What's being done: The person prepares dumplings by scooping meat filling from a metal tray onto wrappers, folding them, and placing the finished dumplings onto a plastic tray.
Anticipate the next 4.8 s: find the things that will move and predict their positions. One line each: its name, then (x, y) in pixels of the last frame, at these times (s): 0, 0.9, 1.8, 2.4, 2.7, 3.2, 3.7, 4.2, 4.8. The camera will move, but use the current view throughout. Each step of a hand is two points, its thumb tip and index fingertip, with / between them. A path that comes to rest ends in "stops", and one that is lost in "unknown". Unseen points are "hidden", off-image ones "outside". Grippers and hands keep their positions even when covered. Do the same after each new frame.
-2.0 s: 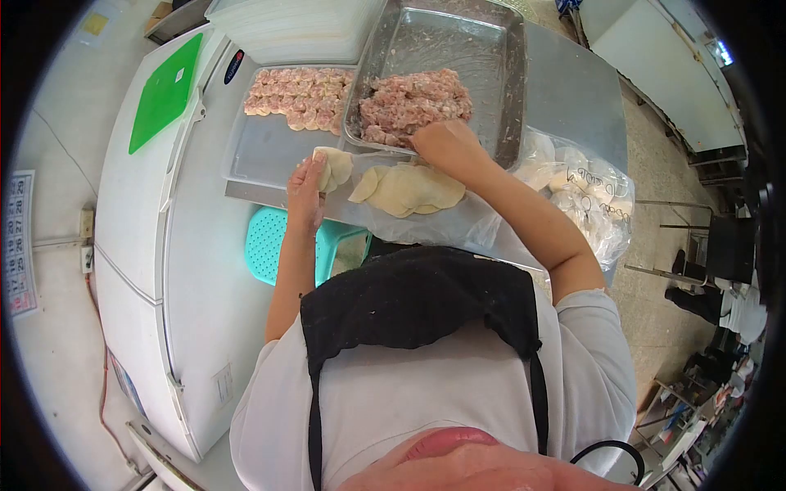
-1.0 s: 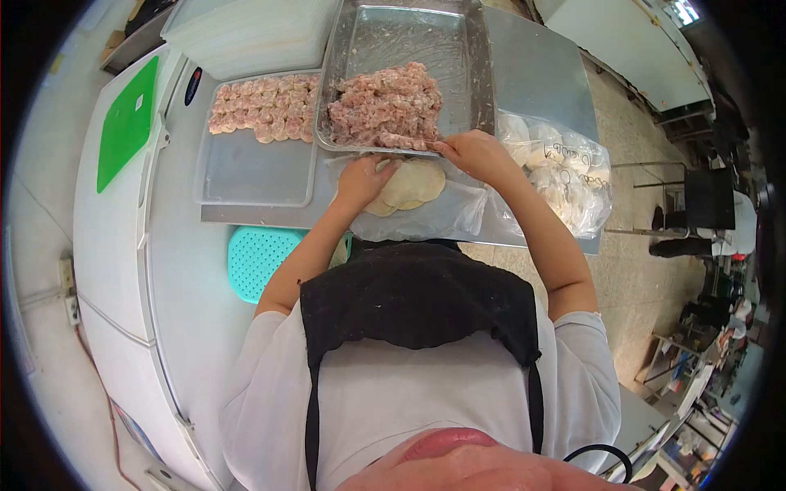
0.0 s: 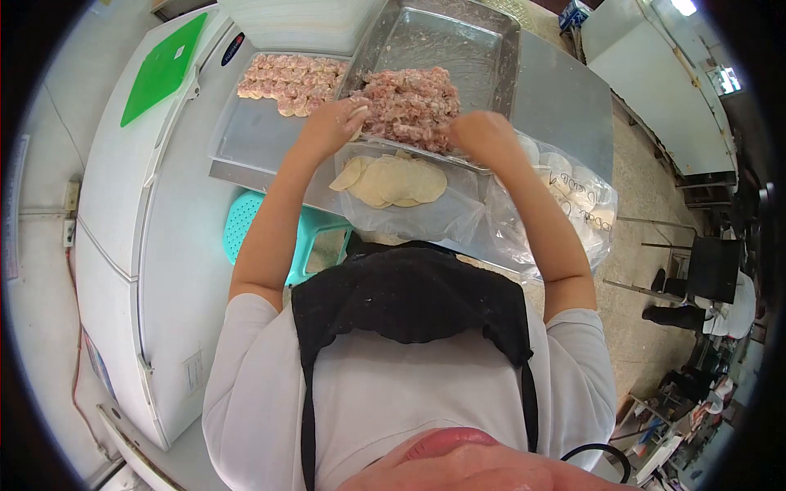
wooden filling spatula: (427, 125) (392, 74) (439, 86) (438, 106) (446, 123) (399, 128) (314, 134) (419, 157) (458, 133)
round dumpling wrapper / dumpling: (357, 113) (356, 82) (380, 82) (380, 102) (382, 109) (360, 116) (252, 121) (268, 107) (273, 106)
left hand: (368, 110)/(370, 100) (327, 58)/(352, 53) (368, 72)/(380, 63) (402, 118)/(391, 103) (399, 122)/(387, 101) (375, 127)/(365, 107) (263, 137)/(258, 110) (269, 111)/(257, 91) (335, 147)/(338, 133)
right hand: (446, 127)/(463, 132) (404, 85)/(406, 96) (473, 108)/(465, 115) (471, 116)/(467, 100) (480, 133)/(476, 123) (442, 143)/(437, 125) (333, 140)/(338, 122) (423, 192)/(422, 188) (484, 134)/(496, 142)

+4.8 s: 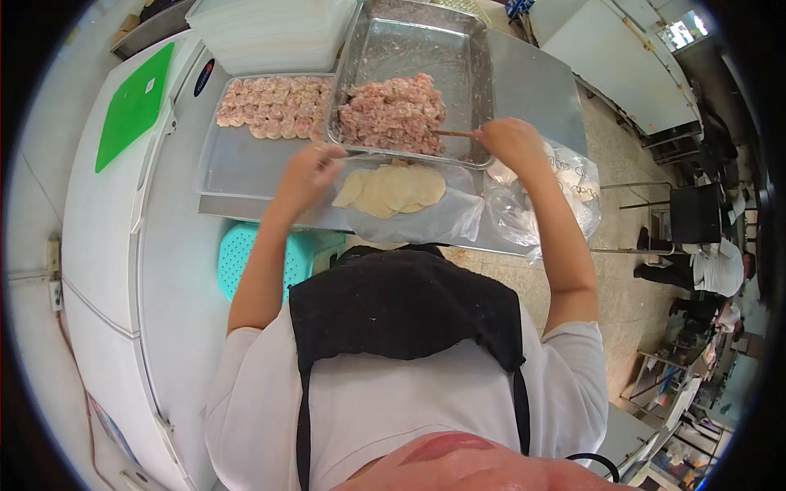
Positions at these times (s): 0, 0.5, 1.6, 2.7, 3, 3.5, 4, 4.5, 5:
wooden filling spatula: (456, 134) (450, 141) (396, 115) (455, 121) (452, 138) (468, 114) (411, 128) (363, 131) (467, 174)
round dumpling wrapper / dumpling: hidden (397, 170) (363, 104) (406, 120) (415, 134) (398, 127) (374, 123) (239, 145) (245, 129)
left hand: (341, 163)/(341, 148) (390, 173)/(389, 175) (313, 83)/(356, 78) (415, 131)/(406, 82) (424, 146)/(417, 125) (421, 143)/(403, 111) (391, 143)/(375, 107) (252, 158)/(249, 133) (253, 133)/(236, 112)
right hand: (480, 132)/(491, 138) (469, 137)/(478, 139) (421, 127)/(420, 119) (489, 127)/(479, 127) (480, 140)/(469, 130) (493, 122)/(485, 113) (456, 139)/(451, 124) (386, 148)/(389, 134) (477, 201)/(467, 200)

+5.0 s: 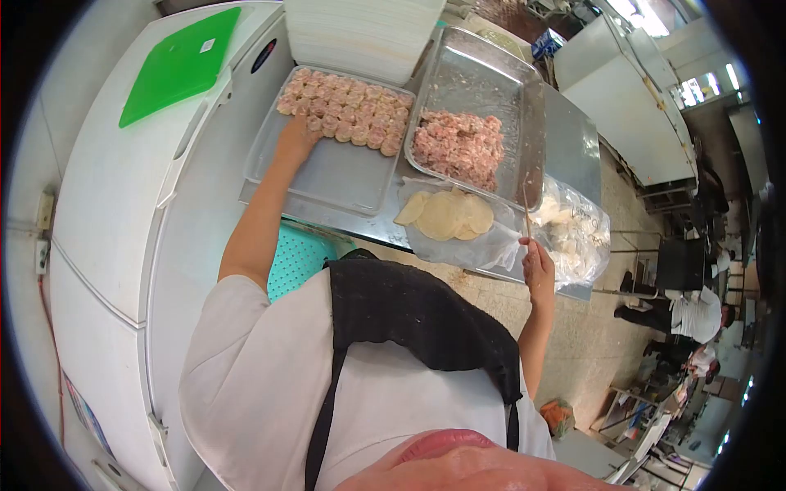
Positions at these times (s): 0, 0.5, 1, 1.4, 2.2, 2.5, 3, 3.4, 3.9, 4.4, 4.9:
wooden filling spatula: (527, 216) (515, 177) (510, 197) (501, 192) (513, 141) (508, 160) (513, 163) (538, 179) (508, 165) (524, 178) (467, 160)
round dumpling wrapper / dumpling: hidden hidden (450, 218) (457, 190) (480, 139) (452, 131) (481, 141) (512, 169) (480, 157) (496, 159) (435, 141)
left hand: (321, 130)/(305, 103) (424, 187)/(428, 163) (449, 211)/(445, 202) (444, 185)/(445, 182) (472, 117)/(481, 120) (418, 94)/(459, 104) (464, 103)/(478, 114) (522, 188)/(521, 151) (492, 174)/(492, 146) (495, 175)/(494, 155) (446, 163)/(436, 127)
right hand: (533, 241)/(522, 238) (534, 183)/(537, 184) (522, 199)/(526, 201) (515, 191)/(518, 194) (519, 155)/(509, 152) (522, 171)/(521, 160) (540, 174)/(534, 163) (563, 196)/(551, 185) (528, 176)/(524, 166) (552, 191)/(544, 178) (506, 184)/(501, 167)

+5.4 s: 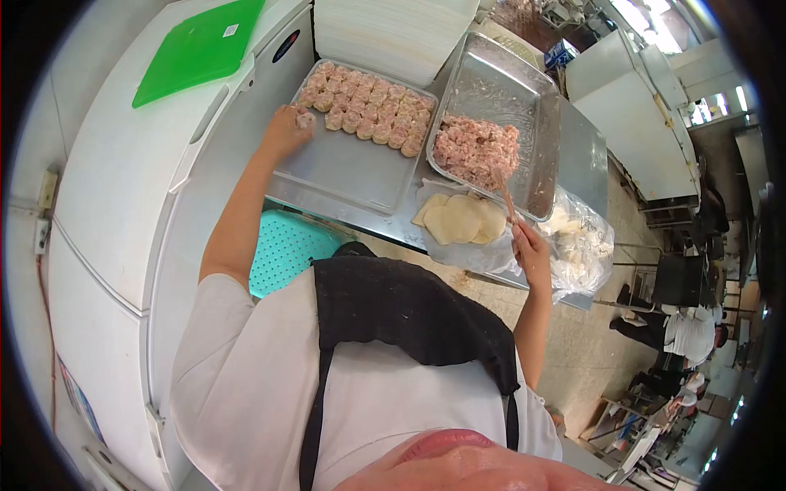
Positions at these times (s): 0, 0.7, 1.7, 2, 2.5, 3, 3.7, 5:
wooden filling spatula: (506, 196) (540, 185) (502, 190) (508, 177) (507, 146) (524, 162) (532, 188) (513, 182)
round dumpling wrapper / dumpling: hidden hidden (454, 192) (432, 164) (484, 134) (484, 135) (517, 174) (473, 159)
left hand: (313, 130)/(305, 104) (403, 156)/(407, 133) (451, 186)/(452, 188) (433, 155)/(429, 146) (470, 102)/(484, 105) (467, 90)/(491, 108) (530, 195)/(537, 173) (494, 186)/(487, 145)
right hand: (513, 226)/(509, 219) (562, 192)/(569, 200) (515, 193)/(519, 195) (520, 182)/(522, 188) (513, 161)/(504, 162) (546, 183)/(545, 170) (560, 200)/(550, 187) (545, 202)/(536, 184)

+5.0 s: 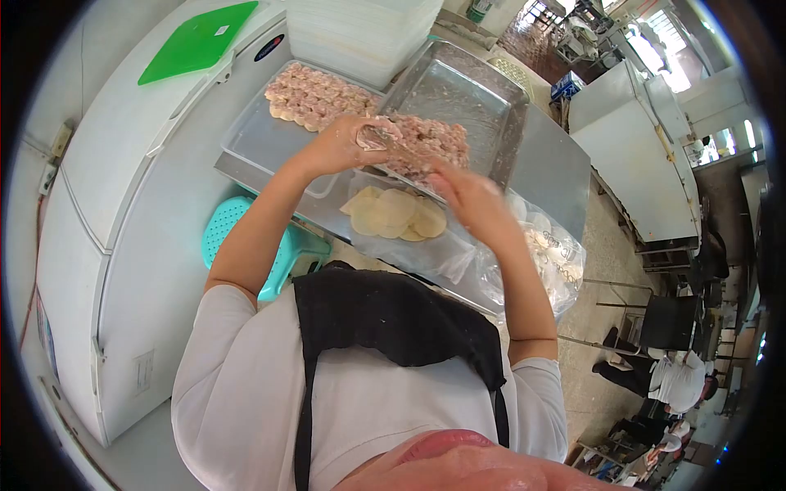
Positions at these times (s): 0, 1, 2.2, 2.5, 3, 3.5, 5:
wooden filling spatula: (403, 152) hidden (444, 194) (466, 191) (439, 161) (408, 128) (453, 164)
round dumpling wrapper / dumpling: (375, 136) (263, 103) stops
round dumpling wrapper / dumpling: hidden hidden (415, 209) (416, 212) (346, 154) (390, 125) (412, 146)
left hand: (388, 160)/(390, 122) (262, 102)/(265, 85) (412, 210)/(412, 202) (419, 208)/(420, 200) (337, 139)/(343, 130) (367, 91)/(395, 99) (432, 160)/(418, 147)

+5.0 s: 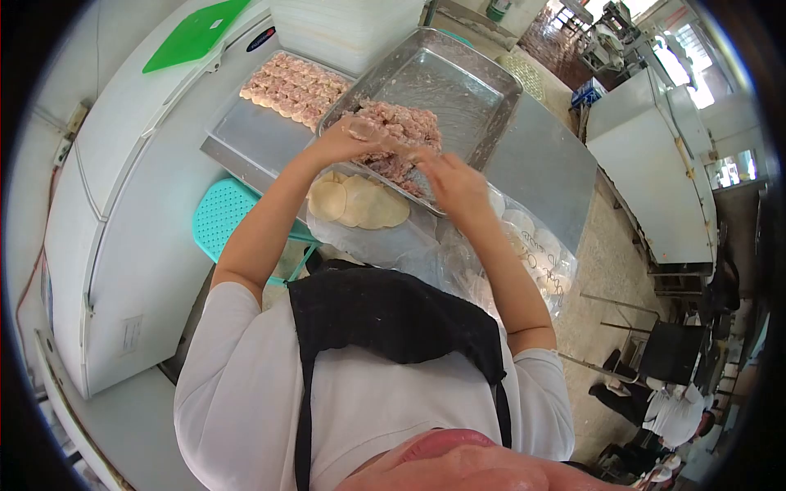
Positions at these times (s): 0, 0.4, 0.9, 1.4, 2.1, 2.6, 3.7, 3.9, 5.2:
wooden filling spatula: (395, 145) (429, 153) (365, 139) (356, 155) (405, 183) (426, 172) (410, 186) (397, 125) (437, 145)
round dumpling wrapper / dumpling: (364, 129) (357, 134) (333, 129) (268, 117) (306, 135) stops
round dumpling wrapper / dumpling: hidden hidden hidden hidden hidden (362, 191) (327, 126) (347, 109) (390, 111)
left hand: (382, 143)/(373, 131) (372, 150)/(378, 120) (335, 151)/(339, 123) (268, 130)/(275, 110) (303, 138)/(312, 111) (379, 215)/(387, 206) (320, 112)/(329, 104) (334, 85)/(352, 85) (401, 127)/(408, 83)
right hand: (429, 159)/(428, 143) (453, 168)/(450, 157) (388, 157)/(394, 143) (360, 175)/(369, 168) (421, 204)/(435, 218) (452, 184)/(459, 187) (419, 185)/(429, 194) (404, 136)/(401, 147) (452, 155)/(441, 165)

